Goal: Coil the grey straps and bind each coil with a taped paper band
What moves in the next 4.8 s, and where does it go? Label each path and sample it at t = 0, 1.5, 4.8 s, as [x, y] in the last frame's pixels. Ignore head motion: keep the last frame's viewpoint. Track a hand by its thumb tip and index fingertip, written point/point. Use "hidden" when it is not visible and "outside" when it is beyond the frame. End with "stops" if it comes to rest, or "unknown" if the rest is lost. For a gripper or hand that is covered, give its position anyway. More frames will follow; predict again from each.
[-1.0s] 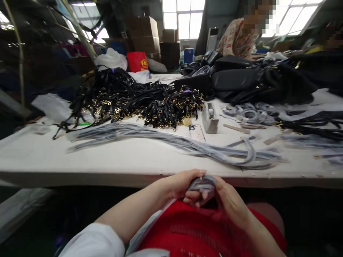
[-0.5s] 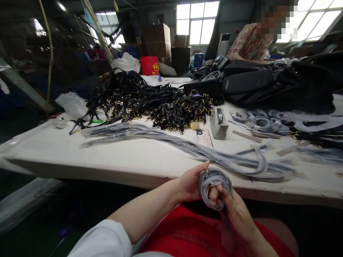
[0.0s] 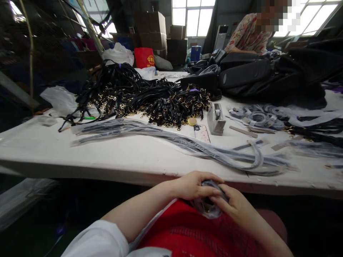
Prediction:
paper band strip: hidden [235, 126] [227, 136]
right hand: [212, 195]/[208, 193] [239, 133]/[238, 133] [232, 136]/[232, 140]

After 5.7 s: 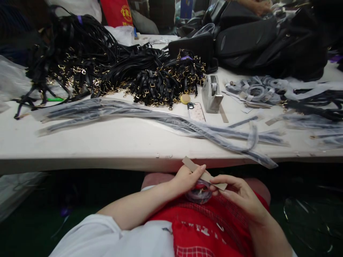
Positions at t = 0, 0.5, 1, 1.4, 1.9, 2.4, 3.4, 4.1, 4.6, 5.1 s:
coiled grey strap: [199, 191] [203, 196] [205, 198] [207, 198] [206, 198] [206, 198] [204, 197] [202, 195] [201, 194] [197, 192]
paper band strip: [204, 173] [208, 176] [206, 176] [206, 179] [203, 179] [202, 179] [200, 178] [202, 180] [202, 177] [197, 173]
paper band strip: hidden hidden hidden hidden hidden hidden [220, 187] [209, 142] [207, 148] [229, 174]
left hand: [207, 165]/[209, 177] [212, 171]/[211, 184] [214, 174]/[210, 187] [216, 177]/[210, 191] [215, 177]/[211, 190] [216, 178]/[211, 189] [210, 171]/[213, 186] [211, 171]/[208, 184] [206, 166]/[210, 178] [204, 163]/[207, 175]
right hand: [220, 188]/[212, 179] [228, 181]/[216, 173] [226, 176]/[222, 185] [217, 177]/[219, 187] [216, 177]/[215, 186] [215, 178]/[213, 186] [216, 179]/[207, 173] [206, 178]/[207, 185] [214, 151]/[213, 144] [224, 140]/[222, 136]

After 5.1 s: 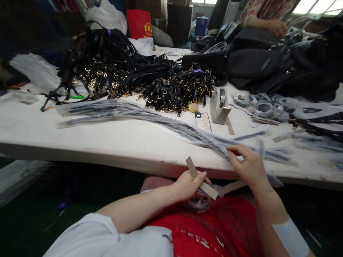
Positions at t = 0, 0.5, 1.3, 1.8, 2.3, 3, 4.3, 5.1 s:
coiled grey strap: [199, 201] [202, 196] [198, 204] [199, 205] [201, 209] [210, 204] [201, 189] [194, 170]
paper band strip: [201, 181] [202, 175] [233, 214] [227, 208] [209, 195] [215, 193] [211, 185] [201, 171]
left hand: [208, 172]/[211, 185] [210, 167]/[210, 179] [211, 183]/[210, 193] [211, 184]/[211, 194] [213, 190]/[213, 199] [218, 193]/[210, 203] [214, 186]/[216, 182] [206, 177]/[204, 171]
right hand: [231, 151]/[228, 147] [215, 194]/[210, 172] [247, 211]/[249, 222] [234, 214]/[231, 215] [215, 197]/[213, 201] [211, 182]/[210, 189] [212, 205]/[212, 182] [228, 107]/[226, 110]

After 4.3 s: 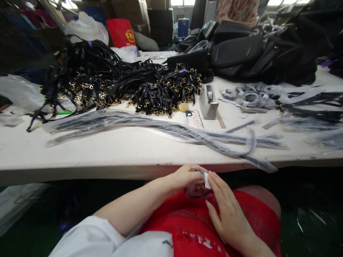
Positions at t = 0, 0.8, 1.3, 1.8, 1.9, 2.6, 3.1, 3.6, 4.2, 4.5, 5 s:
coiled grey strap: [197, 186] [189, 169] [196, 174] [203, 180] [202, 182] [189, 179] [194, 161] [194, 160] [193, 160] [204, 162] [206, 169]
paper band strip: [207, 181] [196, 168] [200, 174] [204, 179] [203, 182] [193, 180] [196, 161] [197, 160] [194, 158] [202, 163] [202, 170]
piece of clear tape: hidden hidden [214, 111] [220, 117] [220, 117] [226, 119] [197, 166] [200, 163] hidden hidden hidden
left hand: [209, 181]/[212, 177] [200, 174]/[200, 168] unknown
right hand: [210, 201]/[207, 178] [216, 102]/[215, 106] [215, 110]/[216, 117] [220, 116]/[220, 120] [219, 116]/[220, 120] [222, 119]/[226, 123] [198, 169]/[201, 177] [200, 167]/[205, 177] [196, 165]/[203, 178] [195, 165]/[196, 172] [201, 174]/[197, 181]

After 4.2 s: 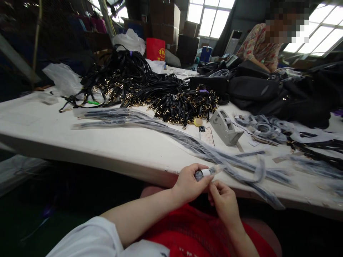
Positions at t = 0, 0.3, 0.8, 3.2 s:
coiled grey strap: [204, 175] [217, 180] [215, 187] hidden
paper band strip: [206, 173] [215, 181] [212, 188] hidden
left hand: [210, 173]/[208, 170] [212, 173]/[217, 176] [216, 182]/[216, 184] unknown
right hand: [207, 181]/[210, 196] [207, 181]/[204, 188] [210, 192]/[204, 197] unknown

